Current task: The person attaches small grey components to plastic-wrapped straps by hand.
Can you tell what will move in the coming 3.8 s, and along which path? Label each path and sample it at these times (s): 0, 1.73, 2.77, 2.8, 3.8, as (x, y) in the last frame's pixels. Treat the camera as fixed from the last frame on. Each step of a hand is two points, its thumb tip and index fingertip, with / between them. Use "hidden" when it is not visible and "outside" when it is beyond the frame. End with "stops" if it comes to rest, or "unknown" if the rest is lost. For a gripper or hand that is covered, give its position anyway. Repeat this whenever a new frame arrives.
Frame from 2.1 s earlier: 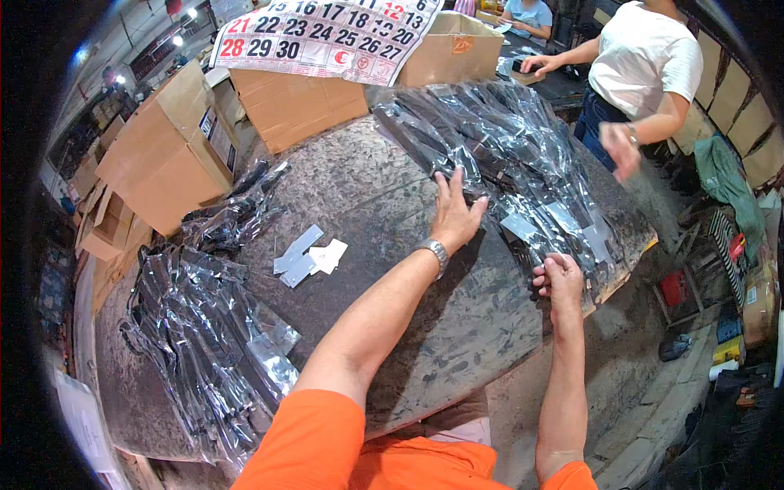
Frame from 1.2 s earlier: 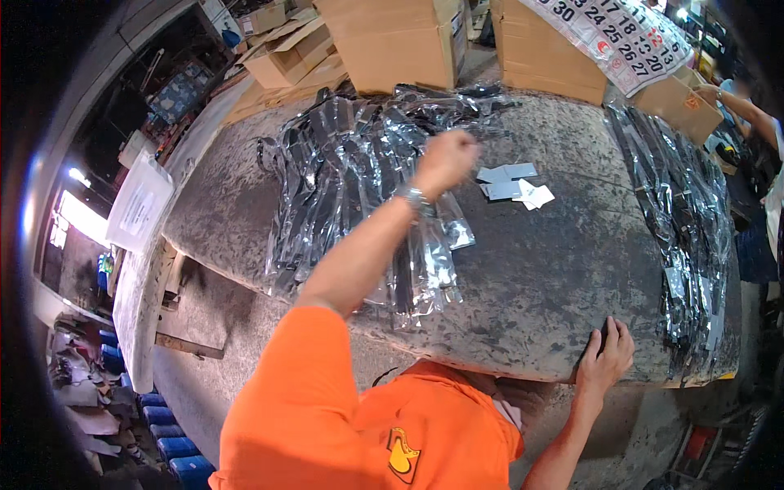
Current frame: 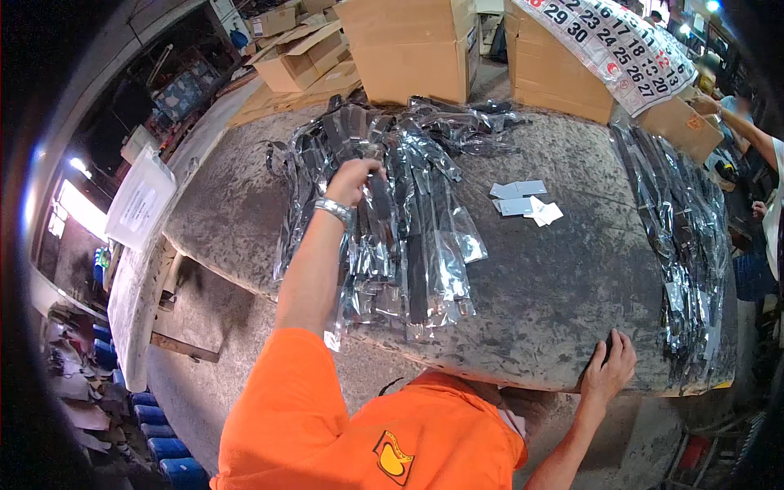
black Y-shaped strap in clear plastic wrap: (374, 198) (642, 195) (604, 258) stops
left hand: (379, 163)/(382, 163) (667, 197)/(672, 196) (599, 338)/(598, 330) (599, 337)/(598, 329) (513, 209)/(509, 181)
right hand: (605, 345)/(617, 332) (599, 349)/(614, 336) (583, 375)/(574, 375) (583, 375)/(575, 375) (583, 405)/(576, 407)

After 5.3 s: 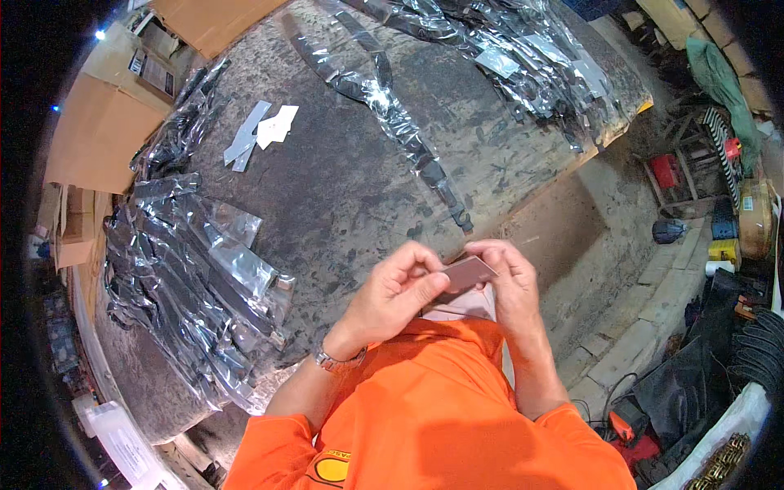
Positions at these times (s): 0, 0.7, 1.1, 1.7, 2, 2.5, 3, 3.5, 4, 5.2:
black Y-shaped strap in clear plastic wrap: (382, 103) (381, 102) (384, 115) (393, 122) (392, 122) (394, 120) (392, 121) (393, 120) (391, 120) (394, 132)
small grey rectangular tag: (464, 274) (467, 248) (475, 272) (491, 258) (465, 257) (456, 255) (452, 256) (454, 251) (457, 243) (493, 266)
left hand: (443, 277)/(441, 273) (437, 196)/(406, 166) (437, 188)/(404, 158) (429, 173)/(415, 149) (427, 173)/(413, 150) (424, 174)/(410, 149) (424, 174)/(410, 149) (423, 173)/(410, 149) (412, 217)/(411, 191) (473, 219)/(475, 208)
right hand: (488, 251)/(469, 246) (458, 225)/(465, 224) (470, 243)/(472, 247) (497, 230)/(493, 231) (467, 224)/(461, 219) (452, 218)/(447, 218) (453, 221)/(447, 224) (449, 217)/(444, 221) (448, 220)/(445, 223) (490, 253)/(490, 245)

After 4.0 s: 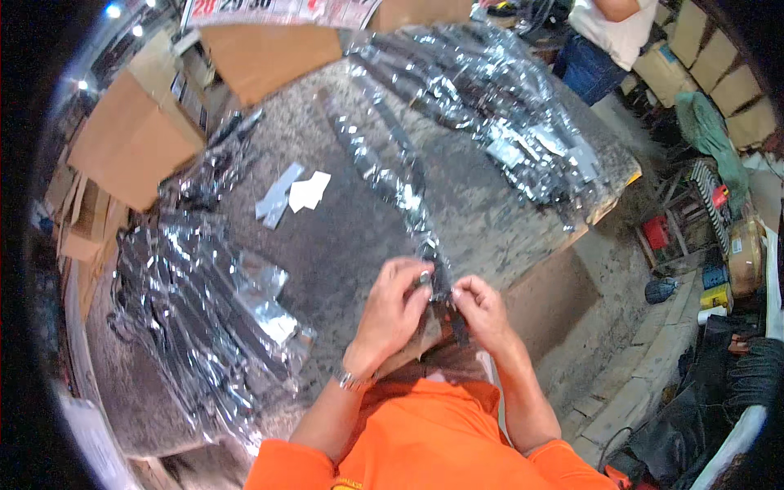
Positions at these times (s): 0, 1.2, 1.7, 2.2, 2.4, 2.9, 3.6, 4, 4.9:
black Y-shaped strap in clear plastic wrap: (409, 200) (420, 208) (421, 205) (423, 208) (421, 206) (417, 204) (419, 210) stops
small grey rectangular tag: (462, 312) (490, 332) (494, 312) (491, 318) (487, 318) (484, 316) (483, 310) (499, 308) (507, 278)
left hand: (426, 288)/(426, 266) (477, 292)/(479, 282) (485, 302)/(490, 294) (482, 309)/(490, 284) (480, 308)/(486, 284) (479, 301)/(475, 282) (479, 297)/(474, 288) (497, 307)/(494, 295) (456, 268)/(467, 271)
right hand: (454, 292)/(451, 294) (489, 321)/(490, 314) (507, 303)/(510, 299) (495, 310)/(498, 306) (490, 310)/(493, 307) (487, 307)/(488, 302) (479, 320)/(493, 297) (511, 314)/(512, 297) (508, 290)/(516, 267)

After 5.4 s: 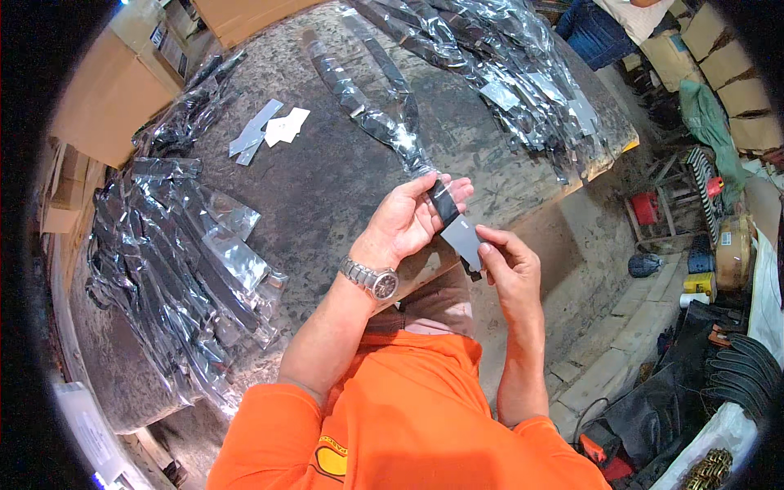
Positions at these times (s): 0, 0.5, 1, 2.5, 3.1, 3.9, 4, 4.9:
black Y-shaped strap in clear plastic wrap: (407, 143) (402, 139) (404, 147) (408, 148) (410, 153) (411, 157) stops
small grey rectangular tag: (464, 240) (468, 229) (464, 228) (458, 240) (463, 231) (459, 230) (461, 231) (450, 216)
left hand: (432, 173)/(448, 177) (435, 182)/(452, 180) (457, 213)/(453, 180) (454, 212)/(447, 188) (456, 216)/(453, 196) (459, 234)/(458, 216) stops
right hand: (484, 246)/(479, 229) (484, 234)/(484, 220) (474, 248)/(479, 225) (471, 257)/(474, 240) (478, 252)/(481, 238) (478, 254)/(483, 242) (479, 255)/(484, 243) (469, 272)/(469, 258)

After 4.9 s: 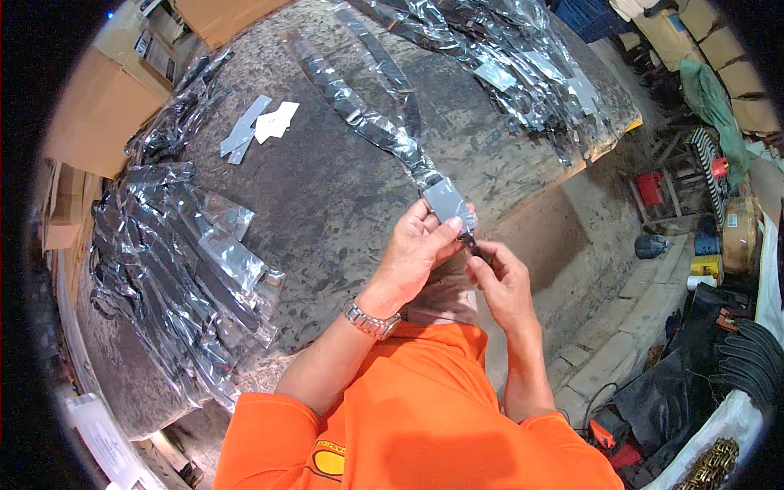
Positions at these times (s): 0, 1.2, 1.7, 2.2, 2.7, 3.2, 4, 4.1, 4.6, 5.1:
black Y-shaped strap in clear plastic wrap: (405, 147) (405, 147) (403, 147) (404, 149) (412, 156) stops
small grey rectangular tag: (448, 203) (436, 207) (440, 210) (450, 223) (454, 236) (454, 225) (452, 201) (452, 201) (448, 204) (443, 204)
left hand: (458, 221)/(456, 201) (440, 240)/(436, 234) (446, 247)/(446, 236) (436, 231)/(429, 218) (451, 228)/(442, 202) (464, 236)/(458, 212) (448, 219)/(446, 208) (442, 224)/(434, 217) (454, 241)/(435, 221) (452, 246)/(437, 227)
right hand: (471, 260)/(470, 246) (471, 257)/(474, 241) (474, 263)/(487, 229) (482, 270)/(490, 237) (474, 256)/(470, 253) (474, 242)/(469, 251) (472, 259)/(488, 225) (476, 257)/(491, 224) (471, 260)/(488, 225) (471, 263)/(494, 227)

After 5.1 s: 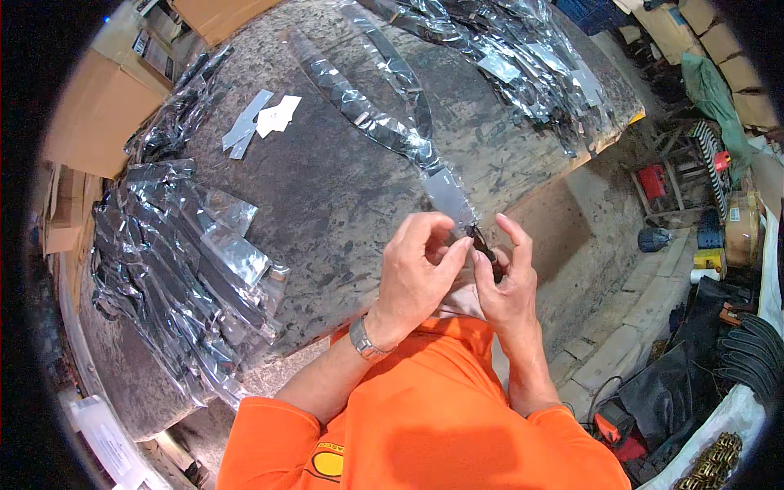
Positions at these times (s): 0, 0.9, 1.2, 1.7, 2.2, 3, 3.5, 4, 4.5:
small grey rectangular tag: (448, 197) (440, 200) (435, 202) (431, 201) (446, 220) (466, 244) (459, 222) (459, 221) (458, 215)
left hand: (459, 240)/(444, 220) (456, 242)/(448, 239) (454, 238)/(447, 234) (459, 244)/(458, 230) (478, 246)/(478, 240) (489, 280)/(486, 277) (468, 231)/(472, 240) (485, 259)/(485, 267) (480, 255)/(480, 265)
right hand: (478, 256)/(500, 220) (474, 253)/(481, 236) (473, 255)/(478, 240) (478, 256)/(480, 242) (481, 263)/(484, 246) (489, 293)/(499, 262) (509, 287)/(504, 282) (512, 281)/(505, 290) (516, 276)/(508, 290)

